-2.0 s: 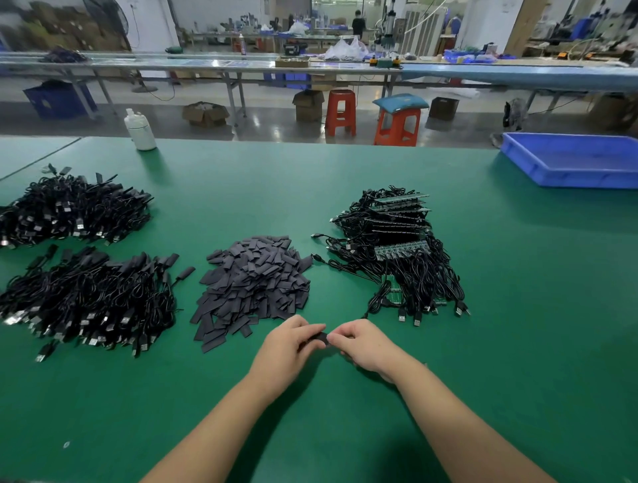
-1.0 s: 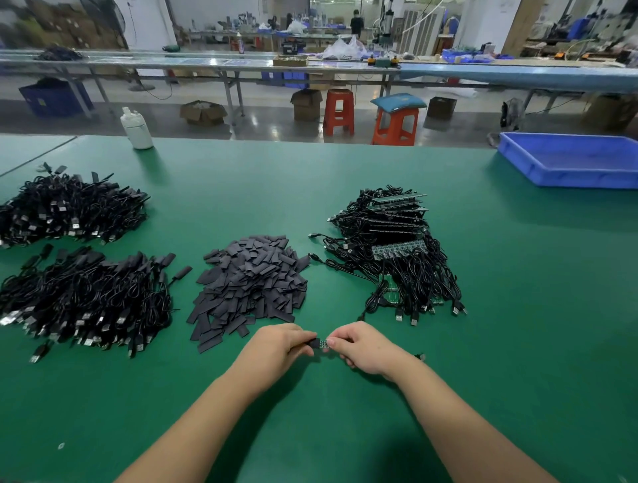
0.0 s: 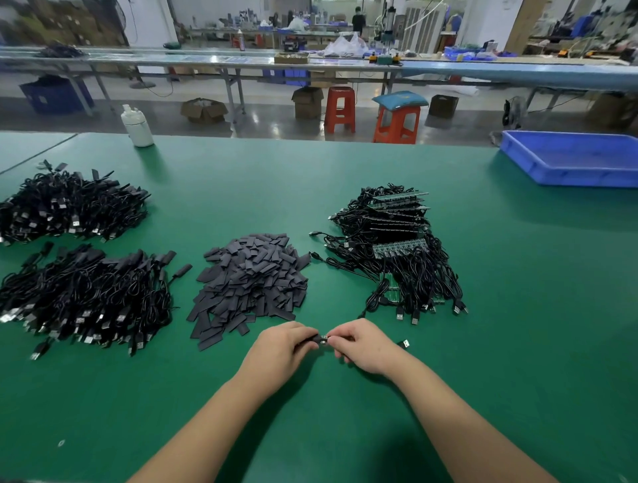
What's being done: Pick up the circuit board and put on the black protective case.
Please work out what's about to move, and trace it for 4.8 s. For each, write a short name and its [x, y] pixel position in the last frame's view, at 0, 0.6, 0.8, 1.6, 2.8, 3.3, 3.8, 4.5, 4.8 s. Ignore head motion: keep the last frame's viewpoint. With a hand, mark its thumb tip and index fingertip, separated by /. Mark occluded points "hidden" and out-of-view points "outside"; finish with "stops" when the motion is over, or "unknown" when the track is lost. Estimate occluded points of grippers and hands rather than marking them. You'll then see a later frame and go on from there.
black USB cable with small circuit board: [339, 346] [339, 346] [339, 347] [339, 347] [336, 344] [332, 328] [276, 315] [157, 290] hidden
black protective sleeve: [315, 340] [317, 340] [318, 341] [319, 341] [320, 333] [331, 269] [285, 314] hidden hidden
left hand: [316, 340]/[320, 333] [318, 342]/[321, 335] [318, 344]/[321, 335] [321, 346]/[322, 336] [306, 349]/[319, 324] [326, 337]/[329, 328] [278, 304]/[273, 300] [172, 307]/[186, 285] [157, 310]/[170, 289]
right hand: [330, 338]/[323, 346] [329, 337]/[325, 350] [328, 338]/[325, 350] [325, 335]/[327, 346] [324, 333]/[320, 349] [329, 284]/[318, 285] [349, 272]/[347, 270] [408, 280]/[407, 284] [410, 303]/[420, 291]

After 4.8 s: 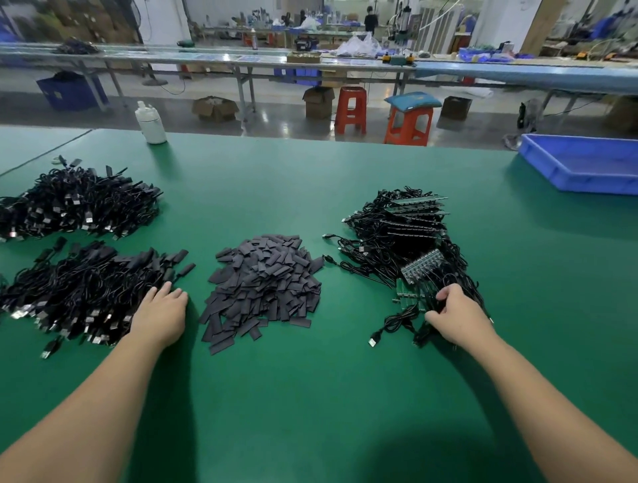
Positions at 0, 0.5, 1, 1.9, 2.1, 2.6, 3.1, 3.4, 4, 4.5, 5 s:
circuit board strip with bundled cables: [442, 291] [444, 314] [442, 317] [476, 328] [468, 332] [440, 342] [425, 346] [424, 349] [421, 350] [432, 349] [440, 332]
black USB cable with small circuit board: hidden hidden [390, 359] [410, 356] [404, 352] [385, 348] [377, 345] [378, 346] [376, 341] [374, 329] [361, 365]
left hand: [168, 311]/[182, 290] [390, 317]/[379, 311] [391, 302]/[393, 307] [420, 289]/[424, 291] [414, 290]/[421, 292] [402, 297]/[400, 307] [387, 298]/[386, 310] [386, 297]/[382, 313] [380, 294]/[375, 311] [372, 294]/[362, 300] [313, 312]/[314, 323]
right hand: [429, 312]/[440, 300] [403, 333]/[406, 350] [413, 313]/[419, 331] [482, 314]/[503, 319] [466, 297]/[480, 272] [407, 282]/[404, 289] [391, 282]/[389, 288] [387, 282]/[387, 286] [384, 278]/[384, 283] [378, 274]/[364, 279] [329, 333]/[328, 342]

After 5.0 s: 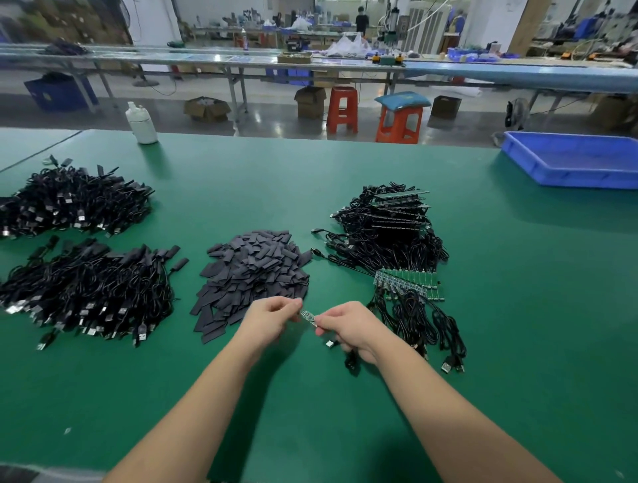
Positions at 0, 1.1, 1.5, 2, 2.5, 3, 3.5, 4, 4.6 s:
black USB cable with small circuit board: [345, 349] [356, 366] [381, 342] [356, 334] [356, 333] [350, 335] stops
black protective sleeve: hidden [303, 313] [307, 330] [322, 321] [319, 321] [314, 325] [313, 324] [314, 324] [321, 325]
left hand: [300, 300]/[301, 311] [299, 311]/[306, 308] [310, 331]/[309, 320] [319, 324]/[325, 315] [317, 325]/[322, 312] [312, 328]/[319, 319] [312, 323]/[317, 318] [312, 324]/[316, 317] [323, 324]/[328, 322]
right hand: [314, 320]/[314, 328] [328, 320]/[319, 321] [364, 328]/[359, 336] [342, 317]/[334, 322] [342, 317]/[332, 323] [334, 321]/[326, 328] [331, 318]/[325, 327] [332, 316]/[330, 329] [325, 319]/[318, 309]

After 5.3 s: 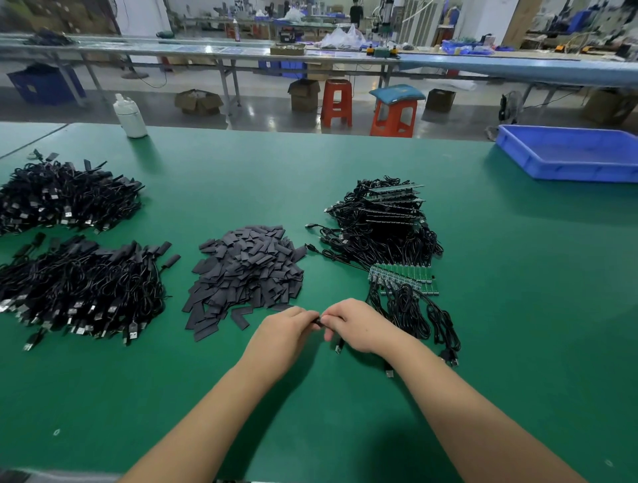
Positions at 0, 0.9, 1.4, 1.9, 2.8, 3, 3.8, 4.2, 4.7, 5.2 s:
circuit board strip with bundled cables: [411, 310] [411, 310] [402, 318] [398, 343] [394, 343] [396, 344] [406, 339] [417, 332] stops
black USB cable with small circuit board: [344, 333] [345, 336] [243, 307] [141, 298] hidden hidden hidden hidden hidden hidden
black protective sleeve: [317, 322] [311, 280] [248, 283] hidden hidden hidden hidden hidden hidden hidden
black USB cable with small circuit board: hidden hidden [354, 318] [342, 345] [358, 335] [360, 331] [334, 335] [360, 349] [362, 362] [361, 363]
black protective sleeve: [239, 319] [239, 319] [239, 319] [239, 319] [239, 319] [239, 319] [239, 319] [238, 320] [236, 321] [284, 316]
left hand: [317, 320]/[320, 314] [311, 303]/[296, 269] [260, 286]/[261, 283] [157, 283]/[139, 277] [361, 308]/[353, 317] [359, 297]/[347, 318] [335, 282]/[335, 285] [299, 293]/[301, 302] [240, 330]/[237, 324] [293, 320]/[297, 302]
right hand: [323, 314]/[326, 336] [316, 293]/[310, 310] [367, 273]/[371, 266] [368, 305]/[382, 286] [361, 299]/[362, 299] [362, 290]/[361, 297] [376, 270]/[368, 277] [323, 298]/[317, 305] [319, 311]/[312, 321] [319, 310]/[322, 335]

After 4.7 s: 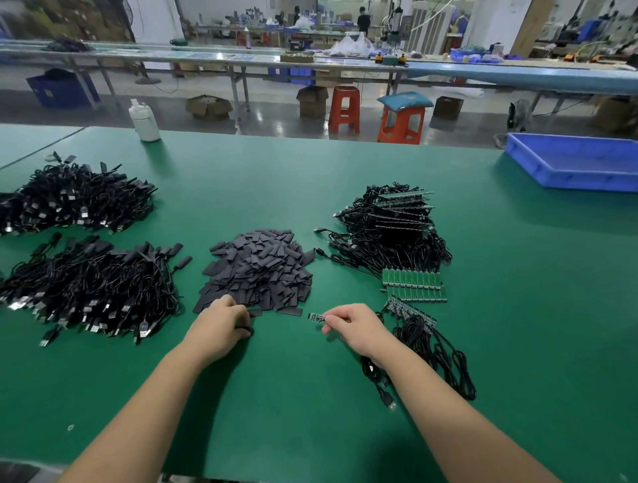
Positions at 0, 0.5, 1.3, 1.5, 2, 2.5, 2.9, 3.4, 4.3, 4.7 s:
black USB cable with small circuit board: [371, 367] [370, 367] [380, 366] [381, 367] [382, 367] [384, 368] [383, 367] [372, 368] [347, 346] [323, 341]
black protective sleeve: [246, 323] [294, 319] [302, 321] [303, 321] [303, 326] [307, 326] [313, 327] [321, 326] [328, 287] [337, 272]
left hand: [249, 332]/[247, 326] [303, 323]/[306, 305] [307, 330]/[316, 303] [306, 332]/[313, 297] [303, 333]/[312, 316] [308, 334]/[310, 322] [316, 331]/[319, 322] [321, 326]/[328, 319] [317, 315]/[318, 298] [328, 328]/[330, 321]
right hand: [328, 315]/[321, 324] [328, 313]/[331, 338] [331, 313]/[335, 335] [331, 316]/[332, 337] [330, 318]/[332, 338] [330, 319]/[332, 332] [331, 320]/[332, 338] [330, 319]/[325, 331] [333, 300]/[323, 298] [335, 285]/[326, 282]

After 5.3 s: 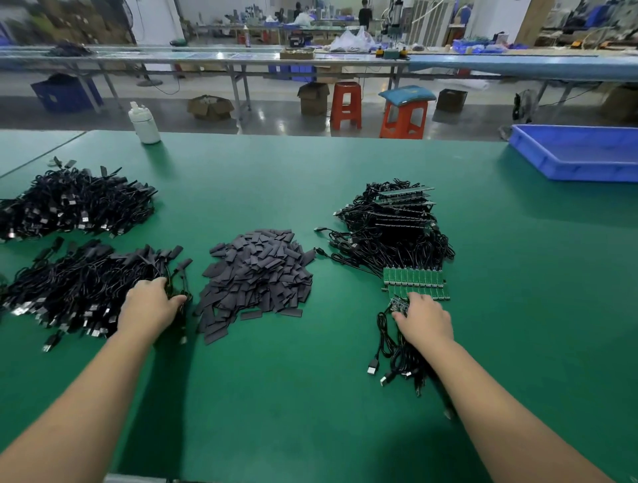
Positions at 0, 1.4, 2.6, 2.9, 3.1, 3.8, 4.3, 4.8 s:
circuit board strip with bundled cables: [410, 349] [390, 356] [409, 343] stops
black USB cable with small circuit board: [177, 304] [181, 306] [185, 309] [168, 307] [158, 298] stops
black USB cable with small circuit board: [383, 339] [356, 356] [343, 367] [346, 375] [347, 376] [351, 377] [356, 380] [357, 380]
black protective sleeve: hidden hidden hidden hidden hidden [212, 297] [286, 319] [299, 334]
left hand: [184, 296]/[160, 285] [353, 302]/[356, 316] [183, 301]/[181, 284] [166, 302]/[168, 285] [157, 296]/[159, 279] [218, 299]/[213, 294] [285, 319]/[289, 311] [296, 335]/[301, 327]
right hand: [392, 310]/[410, 298] [363, 292]/[361, 299] [332, 322]/[322, 333] [326, 320]/[324, 340] [325, 321]/[323, 343] [319, 332]/[312, 338] [318, 337]/[314, 340] [320, 340]/[314, 337]

